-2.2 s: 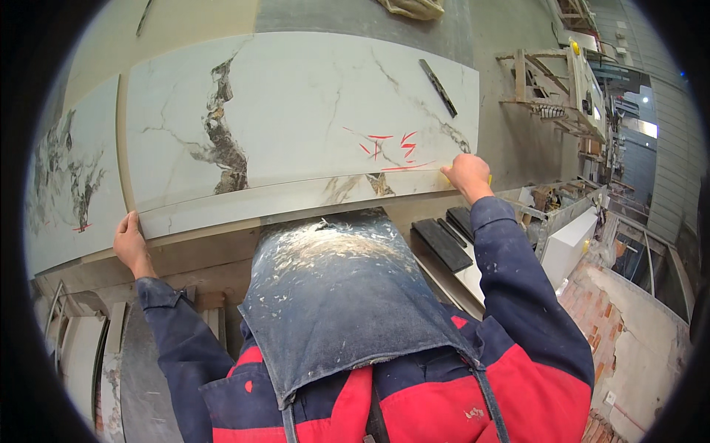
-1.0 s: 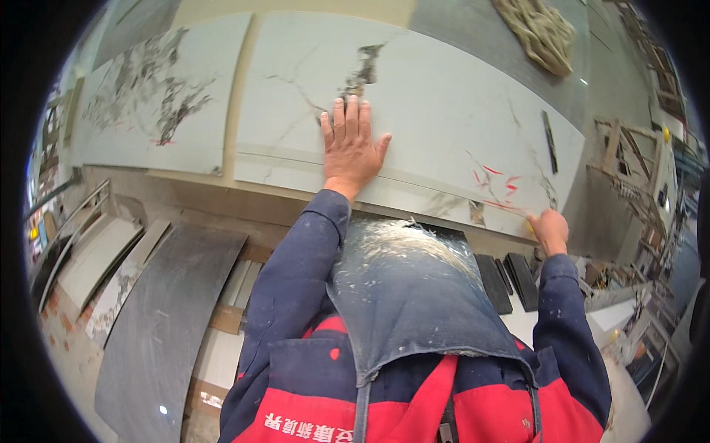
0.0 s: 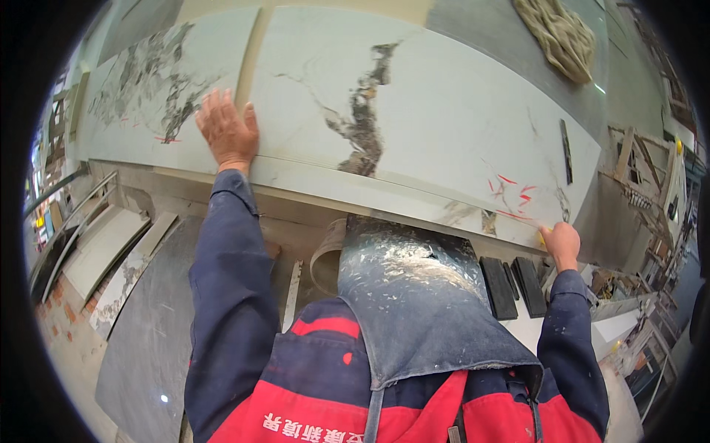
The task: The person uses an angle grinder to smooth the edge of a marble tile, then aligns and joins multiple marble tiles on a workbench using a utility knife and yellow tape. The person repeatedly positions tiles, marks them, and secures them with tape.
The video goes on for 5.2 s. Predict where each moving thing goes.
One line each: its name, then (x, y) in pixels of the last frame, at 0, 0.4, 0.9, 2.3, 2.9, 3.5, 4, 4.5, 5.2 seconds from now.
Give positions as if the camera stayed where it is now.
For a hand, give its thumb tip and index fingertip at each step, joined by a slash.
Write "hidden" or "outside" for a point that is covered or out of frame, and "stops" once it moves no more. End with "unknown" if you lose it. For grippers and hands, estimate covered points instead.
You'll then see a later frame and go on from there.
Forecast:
yellow tape roll: (543, 236) (546, 238) (561, 247) hidden hidden hidden (553, 228) (563, 234) (569, 235)
black utility knife: (566, 152) (566, 152) (566, 152) (566, 152) (566, 152) (561, 145) (582, 219) (574, 222) (593, 181)
left hand: (254, 103)/(231, 88) (446, 150)/(427, 120) unknown
right hand: (543, 228)/(556, 236) (539, 233)/(551, 236) (551, 247)/(556, 245) (545, 228)/(542, 220) (589, 197)/(586, 191) (558, 152)/(558, 138) (590, 209)/(585, 203) (577, 215)/(573, 206) (594, 176)/(590, 168)

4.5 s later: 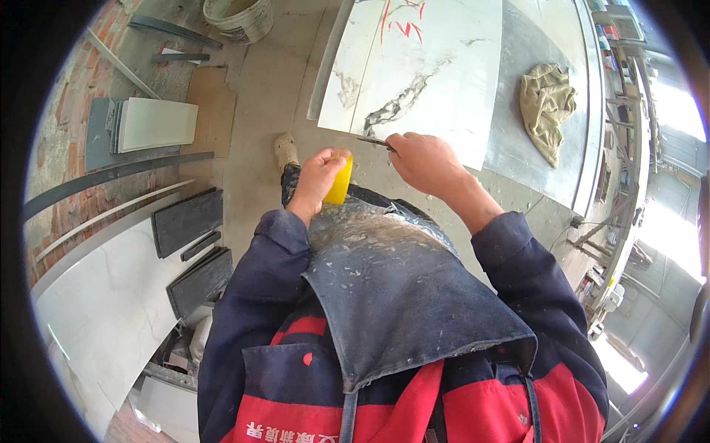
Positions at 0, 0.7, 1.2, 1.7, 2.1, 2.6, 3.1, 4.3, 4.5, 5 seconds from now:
yellow tape roll: (338, 177) (337, 195) (301, 161) outside outside outside outside stops
black utility knife: (385, 145) (449, 160) (393, 111) (300, 4) outside outside outside outside outside outside
left hand: (344, 155)/(348, 156) (337, 163)/(343, 166) (304, 151)/(303, 145) (241, 45)/outside outside outside outside outside outside outside
right hand: (394, 155)/(399, 149) (452, 167)/(453, 165) (379, 151)/(382, 133) (274, 22)/(272, 44) outside outside/(446, 2) outside outside outside unknown

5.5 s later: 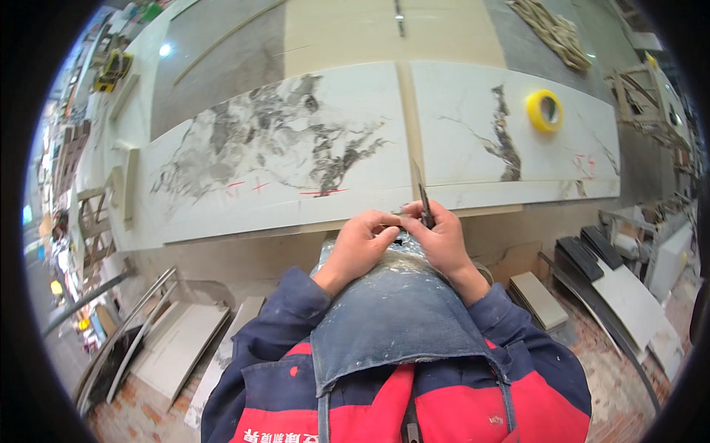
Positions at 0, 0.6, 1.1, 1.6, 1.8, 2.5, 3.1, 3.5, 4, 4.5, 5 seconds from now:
black utility knife: (425, 202) (492, 258) (297, 141) (278, 113) stops
left hand: (395, 231)/(397, 221) (265, 212)/(246, 192) (193, 201)/(176, 192) (172, 206)/(158, 200) (170, 205)/(157, 198) (159, 238)/(160, 234) (165, 235)/(163, 231) stops
right hand: (406, 220)/(407, 212) (481, 248)/(487, 255) (308, 160)/(314, 141) (303, 184)/(317, 156) (364, 164)/(395, 143) (425, 189)/(443, 180) (431, 190)/(441, 185) (432, 193)/(442, 185) (428, 194)/(438, 186) (429, 194)/(438, 185) (434, 195)/(444, 184)

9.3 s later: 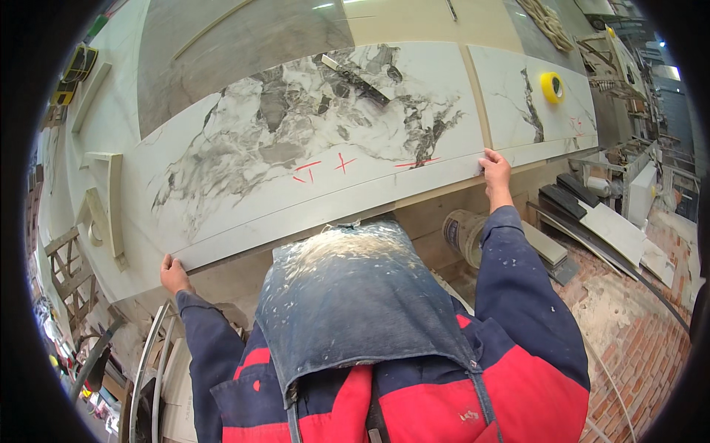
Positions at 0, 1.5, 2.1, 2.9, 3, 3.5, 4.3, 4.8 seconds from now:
short steel ruler: (451, 9) (451, 9) (451, 9) (451, 9) (451, 9) outside (535, 171) (495, 160)
left hand: (176, 259)/(168, 254) (174, 262)/(168, 255) (171, 252)/(165, 246) (179, 161)/(173, 155) (208, 127)/(201, 118) (333, 151)/(328, 136) (505, 184)/(502, 178) (468, 145)/(468, 139)
right hand: (479, 159)/(483, 148) (477, 163)/(483, 150) (478, 162)/(483, 152) (471, 103)/(472, 99) (465, 75)/(466, 73) (444, 20)/(446, 26) (531, 183)/(534, 171) (485, 184)/(487, 181)

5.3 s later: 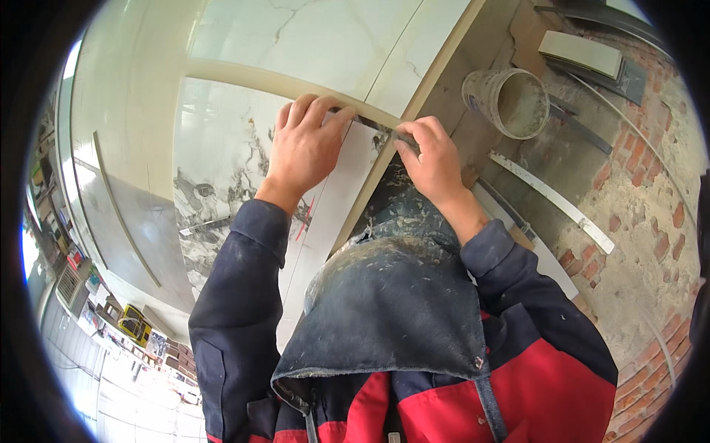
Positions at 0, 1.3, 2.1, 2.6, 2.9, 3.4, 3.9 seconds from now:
short steel ruler: (357, 119) (344, 115) (343, 113) (344, 115) (338, 106) (216, 343) (258, 341)
left hand: (335, 127)/(352, 110) (334, 123)/(351, 107) (330, 124)/(348, 105) (331, 125)/(347, 107) (339, 123)/(357, 98) (233, 328)/(220, 325) (258, 333)/(254, 328)
right hand: (399, 143)/(401, 129) (401, 147)/(403, 130) (400, 142)/(400, 130) (397, 144)/(399, 133) (403, 136)/(402, 126) (273, 257)/(253, 251) (306, 291)/(278, 285)

